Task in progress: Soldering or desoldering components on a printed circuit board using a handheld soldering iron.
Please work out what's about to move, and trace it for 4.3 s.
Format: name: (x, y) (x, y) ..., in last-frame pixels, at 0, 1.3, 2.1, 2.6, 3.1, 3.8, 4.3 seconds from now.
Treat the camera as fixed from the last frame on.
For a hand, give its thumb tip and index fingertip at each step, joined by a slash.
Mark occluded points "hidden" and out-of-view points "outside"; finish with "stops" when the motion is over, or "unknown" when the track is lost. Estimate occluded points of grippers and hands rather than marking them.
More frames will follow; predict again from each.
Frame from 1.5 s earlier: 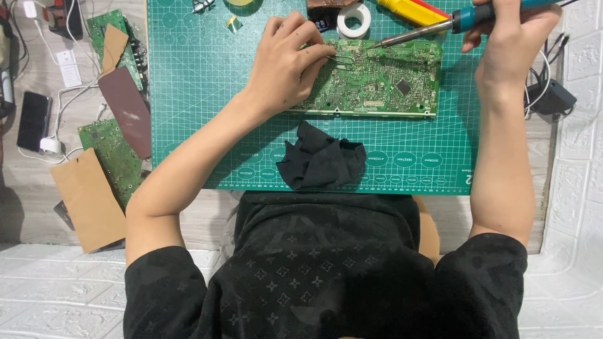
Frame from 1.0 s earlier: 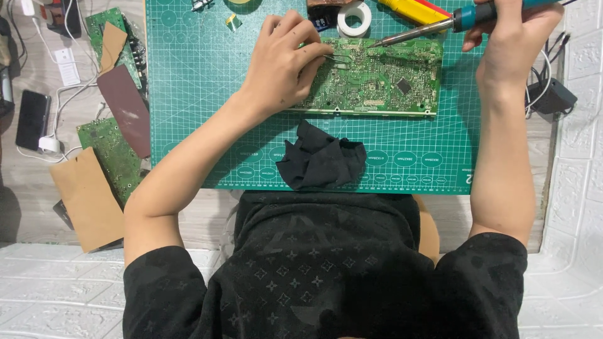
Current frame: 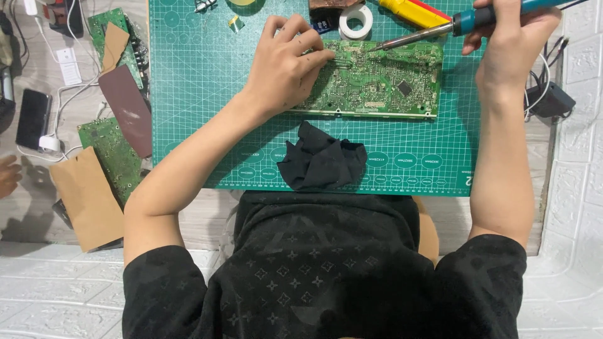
teal-handled soldering iron: (464, 23) (464, 23) (464, 23) (464, 23) (464, 24) (425, 18) (427, 19)
metal tweezers: (334, 60) (317, 12) (314, 2) (314, 5) (314, 6) (321, 2) hidden
left hand: (328, 49)/(331, 52) (309, 13)/(315, 9) (300, 5)/outside (303, 9)/(309, 0) (300, 6)/(309, 0) (315, 16)/(315, 3) (280, 1)/outside
right hand: outside outside/(486, 7) outside/(500, 2) outside/(496, 4) outside/(487, 7) (451, 18)/(438, 11) (457, 11)/(442, 12)

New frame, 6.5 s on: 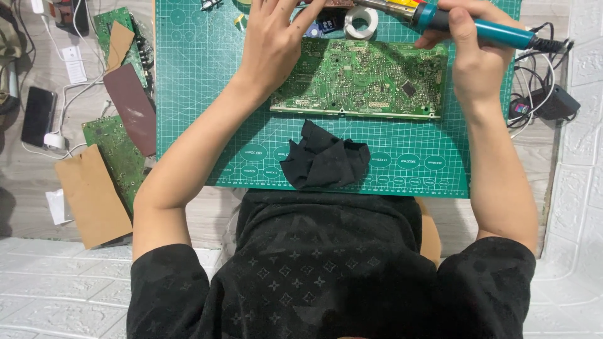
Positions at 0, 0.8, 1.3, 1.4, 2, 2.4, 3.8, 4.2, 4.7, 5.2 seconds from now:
teal-handled soldering iron: (425, 16) (432, 14) (427, 16) (426, 14) (453, 6) (469, 30) (438, 38) stops
metal tweezers: hidden hidden hidden hidden (312, 5) (310, 41) stops
left hand: (272, 13)/outside (273, 6)/outside (282, 5)/outside (282, 6)/outside (293, 12)/(305, 0) (295, 40)/(303, 31) stops
right hand: (455, 10)/(441, 8) (465, 6)/(449, 5) (461, 7)/(444, 6) (461, 5)/(446, 6) outside/(461, 14) outside/(481, 14) outside/(449, 27) outside/(454, 26) outside/(452, 24) outside/(449, 25)

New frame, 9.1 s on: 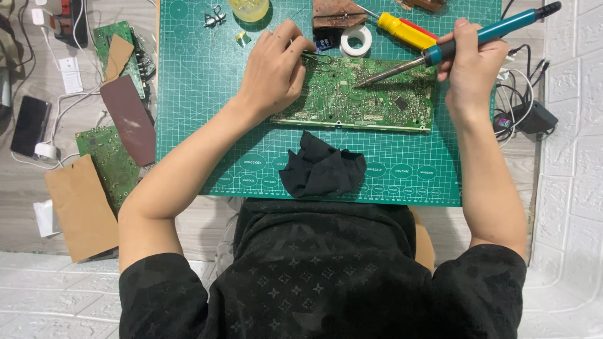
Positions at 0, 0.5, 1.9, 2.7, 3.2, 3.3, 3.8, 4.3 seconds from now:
teal-handled soldering iron: (432, 56) (437, 52) (428, 65) (431, 62) (425, 65) (424, 65) (427, 64) (433, 63)
metal tweezers: (313, 57) (313, 57) (292, 27) (290, 25) (291, 28) (291, 28) (292, 29) (294, 32)
left hand: (297, 59)/(305, 49) (296, 60)/(306, 49) (284, 36)/(288, 26) (282, 33)/(285, 24) (283, 34)/(287, 27) stops
right hand: (460, 20)/(442, 44) (467, 16)/(446, 42) (449, 27)/(435, 50) (457, 25)/(441, 47) (448, 26)/(433, 49) (446, 27)/(431, 50) (449, 26)/(434, 50) (457, 25)/(443, 48)

